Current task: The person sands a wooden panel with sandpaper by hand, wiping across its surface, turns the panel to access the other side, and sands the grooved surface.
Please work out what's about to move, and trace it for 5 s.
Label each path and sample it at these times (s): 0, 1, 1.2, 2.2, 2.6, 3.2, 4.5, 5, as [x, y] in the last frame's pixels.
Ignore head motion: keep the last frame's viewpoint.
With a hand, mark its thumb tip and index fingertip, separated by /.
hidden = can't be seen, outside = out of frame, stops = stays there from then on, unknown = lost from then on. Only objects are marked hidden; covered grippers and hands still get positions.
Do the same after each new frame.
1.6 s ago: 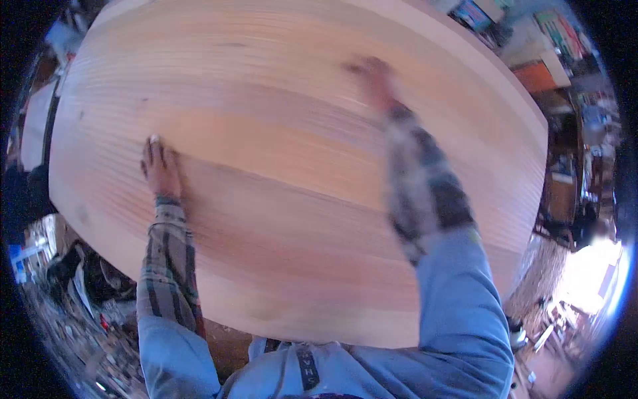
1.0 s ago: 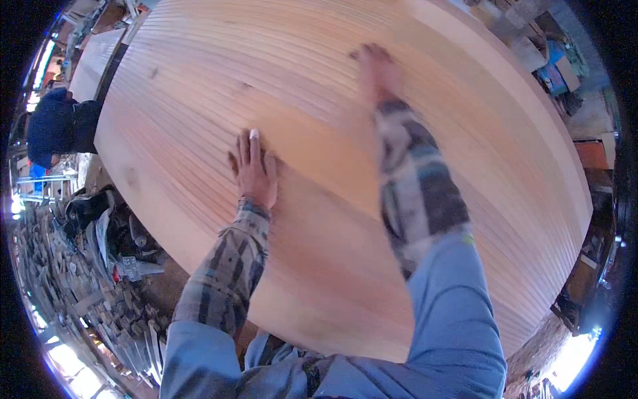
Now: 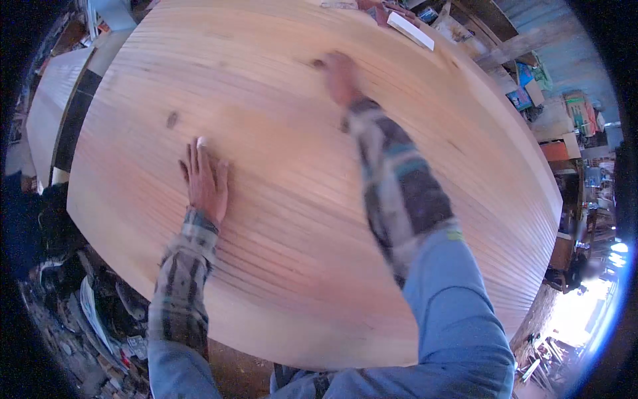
small folded piece of dark sandpaper: [318, 64] [375, 78] [481, 154] [454, 94] [456, 94] [340, 26] [467, 104] [336, 19]
right hand: [323, 68]/[316, 60] [383, 85]/[375, 76] [480, 157]/[479, 152] [455, 99]/[453, 93] [456, 99]/[452, 90] [345, 28]/[347, 27] [467, 110]/[465, 103] [339, 23]/[339, 20]

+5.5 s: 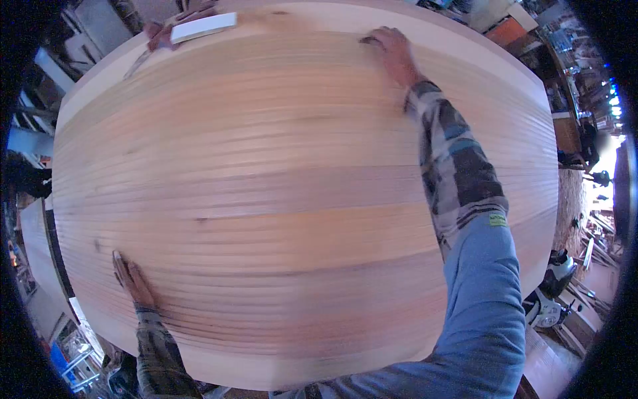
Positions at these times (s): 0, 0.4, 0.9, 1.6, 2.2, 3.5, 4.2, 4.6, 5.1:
small folded piece of dark sandpaper: [368, 40] [477, 70] [231, 80] [262, 84] [359, 48] [454, 101] [233, 187] [125, 206] [223, 203]
right hand: [373, 46]/[368, 36] [477, 73]/[476, 70] [243, 80]/[240, 75] [272, 94]/[260, 83] [365, 56]/[359, 45] [453, 104]/[449, 101] [242, 196]/[239, 184] [133, 209]/[130, 198] [219, 202]/[221, 196]

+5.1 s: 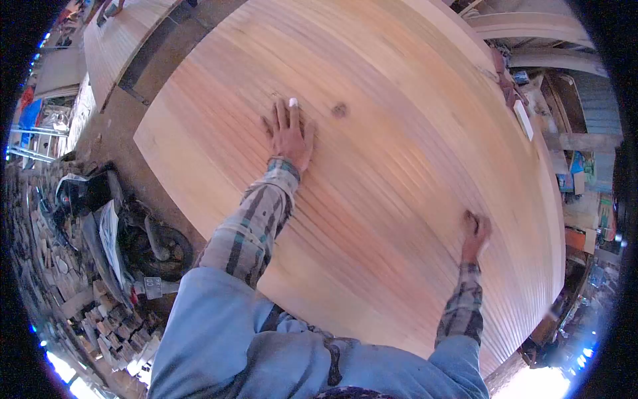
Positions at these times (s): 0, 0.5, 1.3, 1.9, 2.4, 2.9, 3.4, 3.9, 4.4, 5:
small folded piece of dark sandpaper: [470, 216] [432, 161] [319, 31] outside [310, 34] [373, 85] [263, 10] [281, 33] [343, 75] [282, 26]
left hand: [312, 124]/[291, 102] [245, 78]/[241, 65] [202, 49]/[201, 55] [200, 48]/[202, 55] [199, 49]/[200, 56] [200, 50]/[201, 58] [206, 56]/[205, 65] [197, 55]/[197, 62] stops
right hand: [471, 215]/[469, 211] [431, 161]/[434, 155] [316, 32]/[317, 29] [259, 1]/outside [307, 35]/[309, 32] [368, 78]/[371, 76] [263, 13]/[267, 11] [281, 37]/[282, 31] [339, 76]/[339, 67] [280, 29]/[281, 23]

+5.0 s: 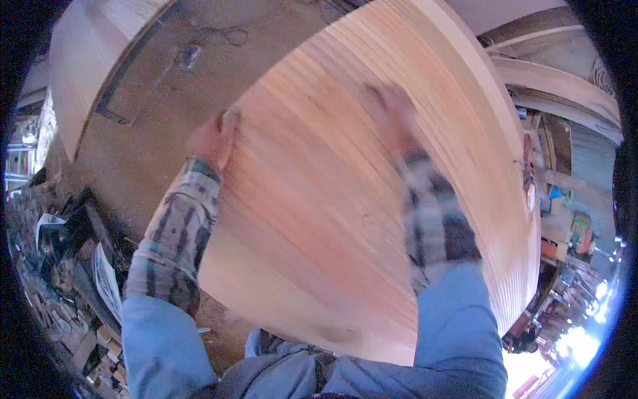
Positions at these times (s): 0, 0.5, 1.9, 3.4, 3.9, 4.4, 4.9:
small folded piece of dark sandpaper: [375, 93] [319, 30] [413, 120] [357, 51] [342, 32] [431, 129] [452, 188]
left hand: [235, 113]/[226, 116] [233, 113]/[220, 115] [249, 87]/[239, 75] [296, 43]/[277, 55] [300, 46]/[282, 55] [296, 46]/[280, 55] [283, 51]/[265, 59]
right hand: [372, 96]/[372, 86] [325, 46]/[327, 37] [411, 124]/[412, 118] [364, 67]/[363, 58] [352, 49]/[347, 38] [426, 128]/[426, 124] [447, 188]/[450, 183]

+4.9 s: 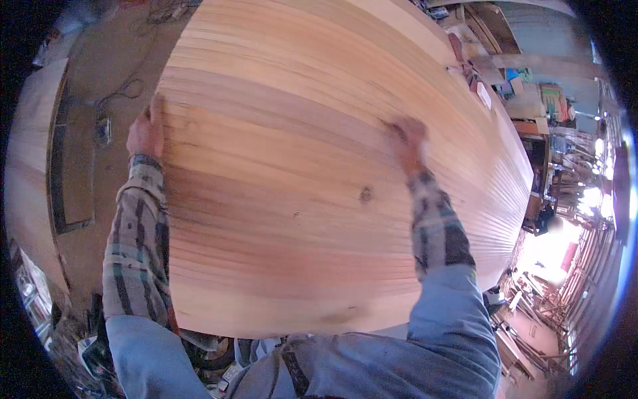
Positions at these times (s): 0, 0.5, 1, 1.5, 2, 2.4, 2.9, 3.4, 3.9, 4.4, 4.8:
small folded piece of dark sandpaper: [394, 128] [283, 63] [295, 64] [395, 111] [207, 39] [273, 55] [406, 115] [210, 32] [274, 46] [379, 88] [174, 27]
right hand: [388, 130]/[389, 124] [303, 84]/[292, 63] [297, 72]/[296, 59] [379, 107]/[380, 101] [206, 43]/[213, 39] [269, 59]/[270, 55] [394, 111]/[394, 107] [220, 34]/[227, 28] [269, 49]/[272, 43] [365, 84]/[364, 81] [177, 31]/[186, 24]

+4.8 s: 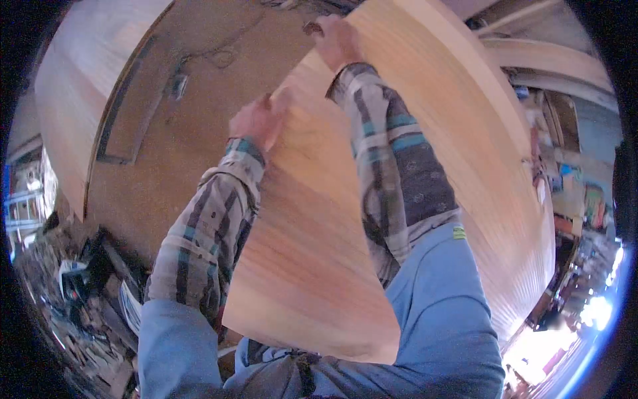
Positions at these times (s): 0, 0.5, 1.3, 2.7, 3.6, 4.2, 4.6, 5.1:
small folded piece of dark sandpaper: [313, 29] [444, 125] [401, 80] [494, 181] [341, 24] [415, 80] [470, 144] [468, 135]
right hand: [317, 35]/[325, 33] [440, 127]/[442, 123] [397, 82]/[397, 76] [493, 182]/[490, 177] [347, 31]/[349, 28] [413, 83]/[411, 78] [465, 145]/[464, 139] [472, 147]/[472, 138]

